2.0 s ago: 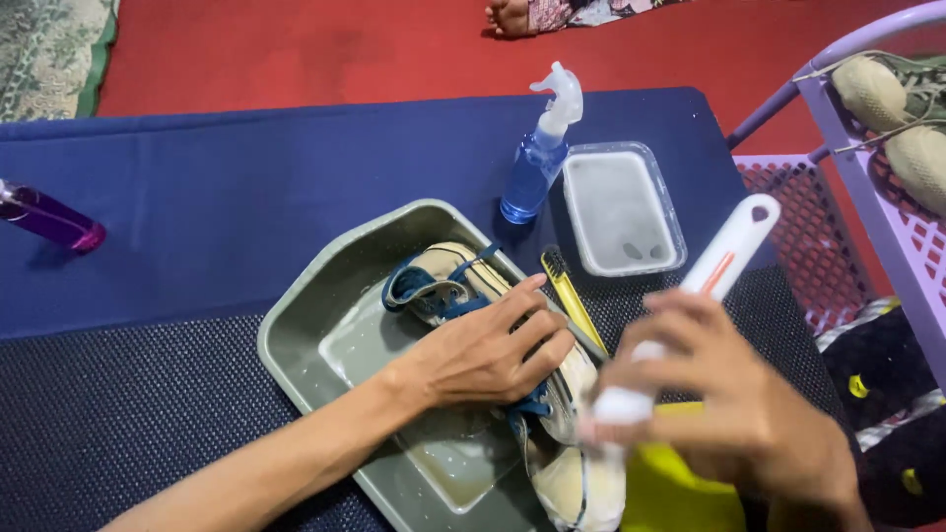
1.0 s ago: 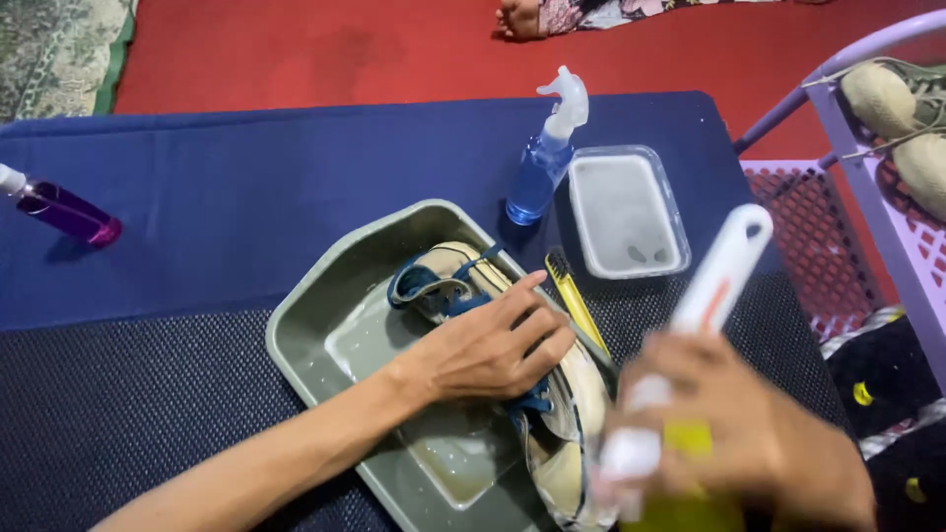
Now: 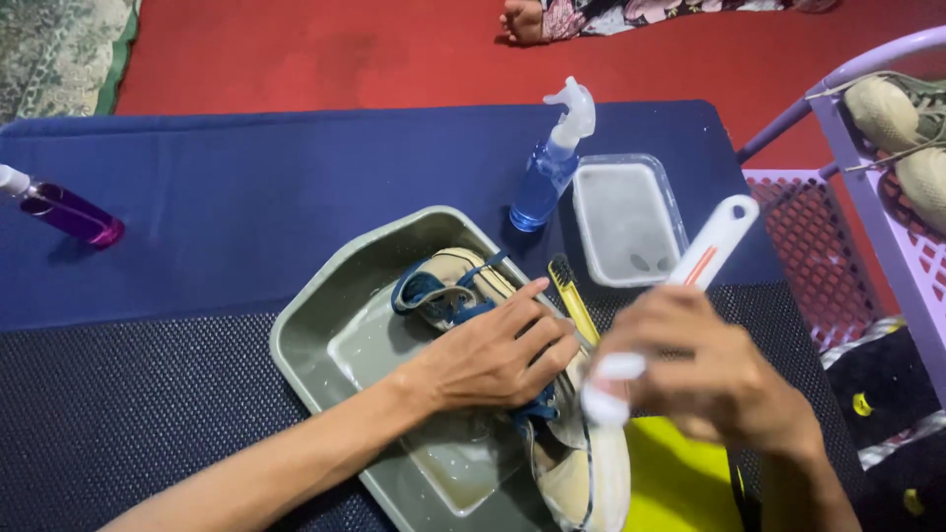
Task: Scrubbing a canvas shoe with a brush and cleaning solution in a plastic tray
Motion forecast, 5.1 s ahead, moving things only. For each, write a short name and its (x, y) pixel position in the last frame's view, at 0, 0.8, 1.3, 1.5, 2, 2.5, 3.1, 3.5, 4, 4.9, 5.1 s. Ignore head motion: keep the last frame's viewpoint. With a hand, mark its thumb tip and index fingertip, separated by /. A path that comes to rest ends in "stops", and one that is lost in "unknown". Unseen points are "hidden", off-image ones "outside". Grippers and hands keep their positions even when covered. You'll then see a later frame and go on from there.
white long-handled scrub brush: (670, 304) (669, 293) (663, 300) (671, 336) (679, 376) (666, 348) (680, 316) (683, 336) (689, 340) (805, 469) outside
left hand: (553, 353)/(573, 342) (560, 353)/(574, 343) (557, 352)/(570, 342) (562, 354)/(574, 342) (560, 349)/(572, 341) (563, 350)/(573, 342) (562, 349)/(575, 339) (566, 352)/(578, 340) (564, 344)/(583, 332) (539, 335)/(578, 329) (543, 337)/(573, 329)
right hand: (627, 382)/(613, 386) (630, 375)/(619, 375) (619, 387)/(630, 384) (656, 426)/(620, 428) (726, 489)/(700, 484) (668, 420)/(639, 438) (648, 414)/(614, 412) (642, 441)/(609, 445) (652, 442)/(656, 439) (667, 517)/(657, 515) outside

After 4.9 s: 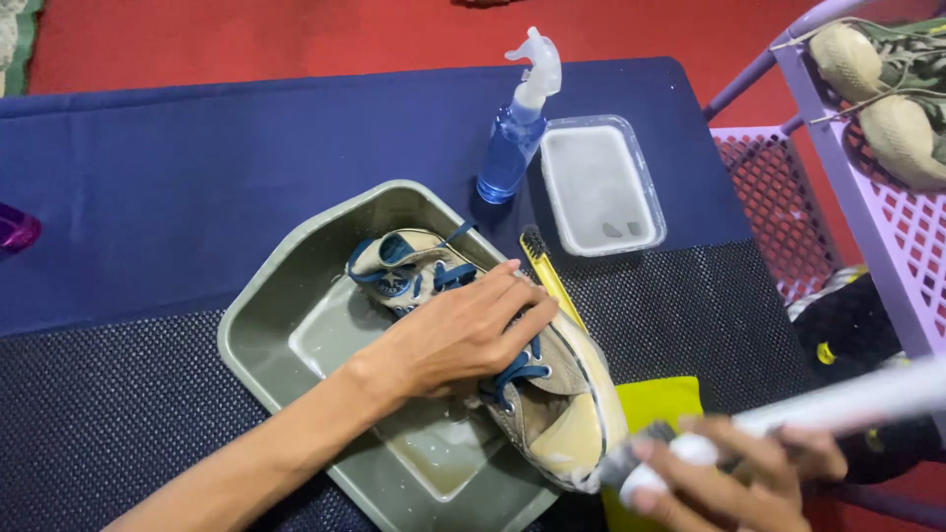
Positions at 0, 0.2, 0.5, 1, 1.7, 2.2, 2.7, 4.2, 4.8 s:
beige canvas sneaker with blue laces: (500, 352) (496, 350) (497, 348) (492, 353) (468, 352) (462, 362) (454, 361) (444, 361) (443, 359)
white long-handled scrub brush: (783, 426) (771, 493) (774, 443) (738, 459) (722, 439) (734, 413) (738, 414) (735, 441) (694, 455)
left hand: (511, 310)/(551, 301) (515, 312)/(546, 301) (513, 324)/(548, 301) (509, 329)/(546, 312) (453, 435)/(493, 329) (464, 447)/(474, 343) (465, 450)/(459, 348) (467, 449)/(449, 358) (462, 449)/(443, 359)
right hand: (649, 484)/(639, 484) (568, 510)/(606, 509) (622, 478)/(631, 495) (584, 489)/(605, 497) (595, 479)/(585, 490) (650, 473)/(639, 456) (629, 404)/(618, 441) (602, 453)/(558, 447) (533, 453)/(512, 454)

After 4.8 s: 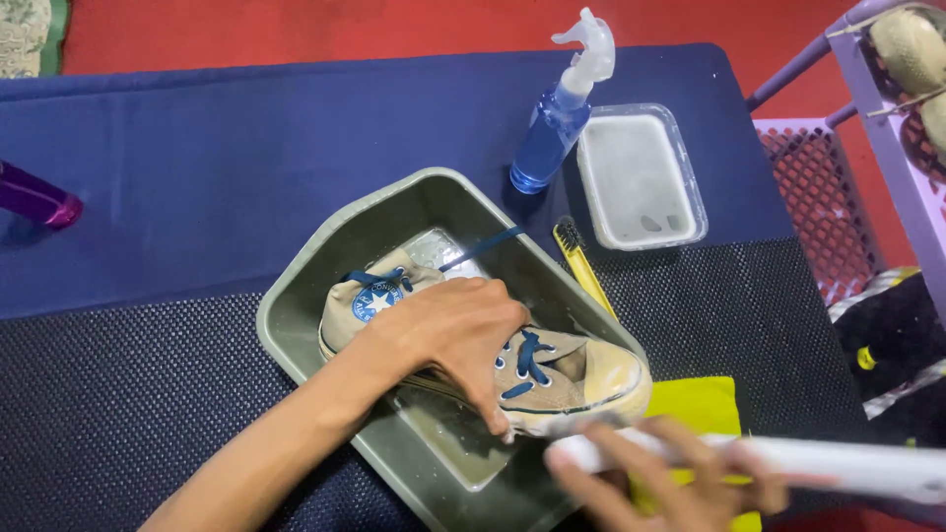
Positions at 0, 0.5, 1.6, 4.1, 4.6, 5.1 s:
beige canvas sneaker with blue laces: (482, 350) (483, 349) (481, 348) (513, 370) stops
white long-handled scrub brush: (754, 460) (765, 449) (737, 442) (856, 426) (868, 390) (832, 331)
left hand: (502, 441)/(481, 350) (503, 438)/(481, 350) (501, 437)/(500, 338) (520, 455)/(540, 344) stops
right hand: (578, 449)/(558, 449) (625, 442)/(584, 438) (593, 462)/(559, 462) (721, 466)/(702, 457) (738, 469)/(690, 422) (720, 405)/(657, 392)

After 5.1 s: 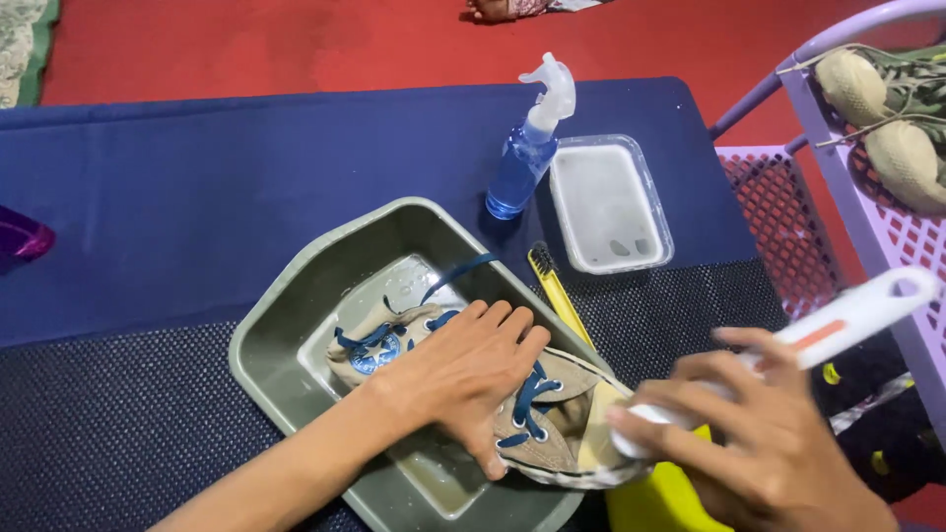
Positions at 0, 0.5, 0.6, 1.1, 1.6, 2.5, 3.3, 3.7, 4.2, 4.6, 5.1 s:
beige canvas sneaker with blue laces: (483, 393) (483, 391) (486, 392) (486, 392) (479, 387) (516, 386) (512, 381) (510, 381) (513, 382) (503, 386) (503, 382)
white long-handled scrub brush: (772, 356) (751, 333) (773, 314) (688, 369) (745, 448) (744, 508) (762, 452) (740, 449) (716, 446) (698, 444) (685, 411)
left hand: (493, 482)/(513, 362) (492, 477)/(522, 351) (497, 477)/(539, 330) (490, 482)/(539, 332) (473, 482)/(527, 333) (545, 369)/(562, 347) (541, 363)/(556, 346) (539, 366)/(554, 350) (544, 370)/(558, 348) (533, 368)/(549, 349) (537, 371)/(549, 348)
right hand: (674, 428)/(617, 416) (649, 410)/(619, 414) (680, 380)/(649, 337) (668, 424)/(670, 381) (623, 497)/(625, 463) outside/(636, 522) (681, 462)/(672, 494) unknown

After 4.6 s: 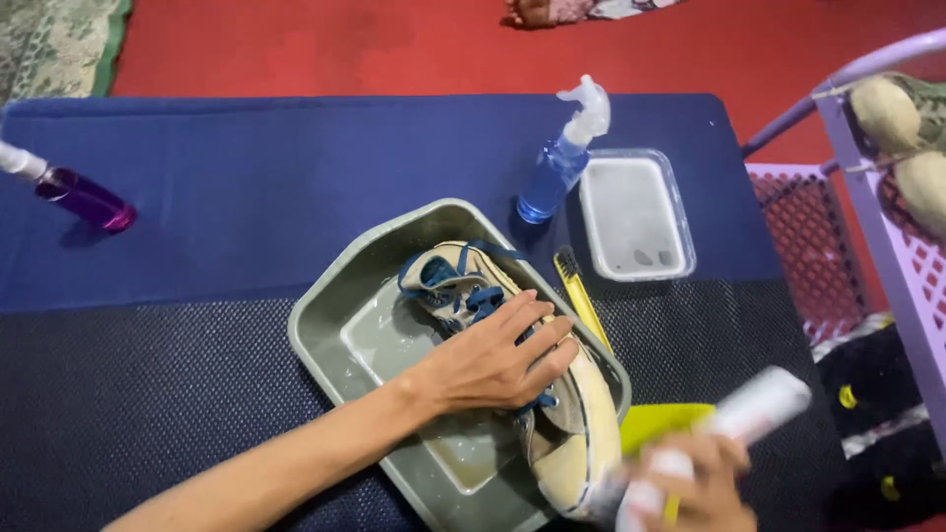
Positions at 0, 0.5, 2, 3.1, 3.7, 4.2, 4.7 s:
white long-handled scrub brush: (707, 448) (694, 411) (646, 321) (722, 363) (703, 355) (695, 344) (745, 424)
left hand: (555, 360)/(571, 345) (558, 363)/(571, 343) (559, 363)/(578, 343) (552, 339)/(580, 337) (487, 421)/(574, 338) (489, 430)/(575, 336) (486, 431)/(566, 342)
right hand: (653, 464)/(662, 435) (653, 469)/(628, 467) (635, 399)/(605, 394) (655, 448)/(610, 439) (664, 417)/(634, 428) (651, 412)/(611, 406) (669, 513)/(645, 495)

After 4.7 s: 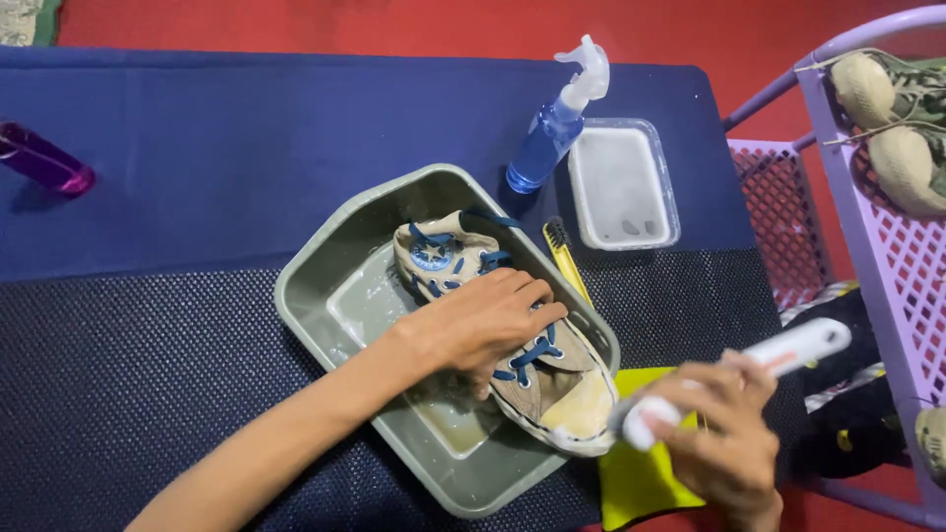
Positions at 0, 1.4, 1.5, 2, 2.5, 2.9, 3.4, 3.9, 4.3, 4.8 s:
beige canvas sneaker with blue laces: (506, 332) (476, 333) stops
white long-handled scrub brush: (732, 378) (744, 403) (731, 397) (734, 409) (690, 428) (763, 382) (693, 381) (692, 387) (716, 396) (677, 420)
left hand: (477, 398)/(556, 309) (500, 407)/(521, 314) (501, 408)/(520, 318) (503, 408)/(513, 325) (503, 407)/(511, 330) (502, 408)/(511, 327) (498, 399)/(514, 327) (500, 407)/(487, 354) (498, 407)/(505, 338) (498, 398)/(506, 338)
right hand: (661, 463)/(636, 449) (638, 426)/(625, 440) (622, 406)/(611, 414) (598, 427)/(578, 421) (567, 443)/(543, 432) (659, 397)/(622, 389) (595, 408)/(536, 383) (580, 402)/(528, 385) (596, 414)/(537, 399) (567, 439)/(523, 409)

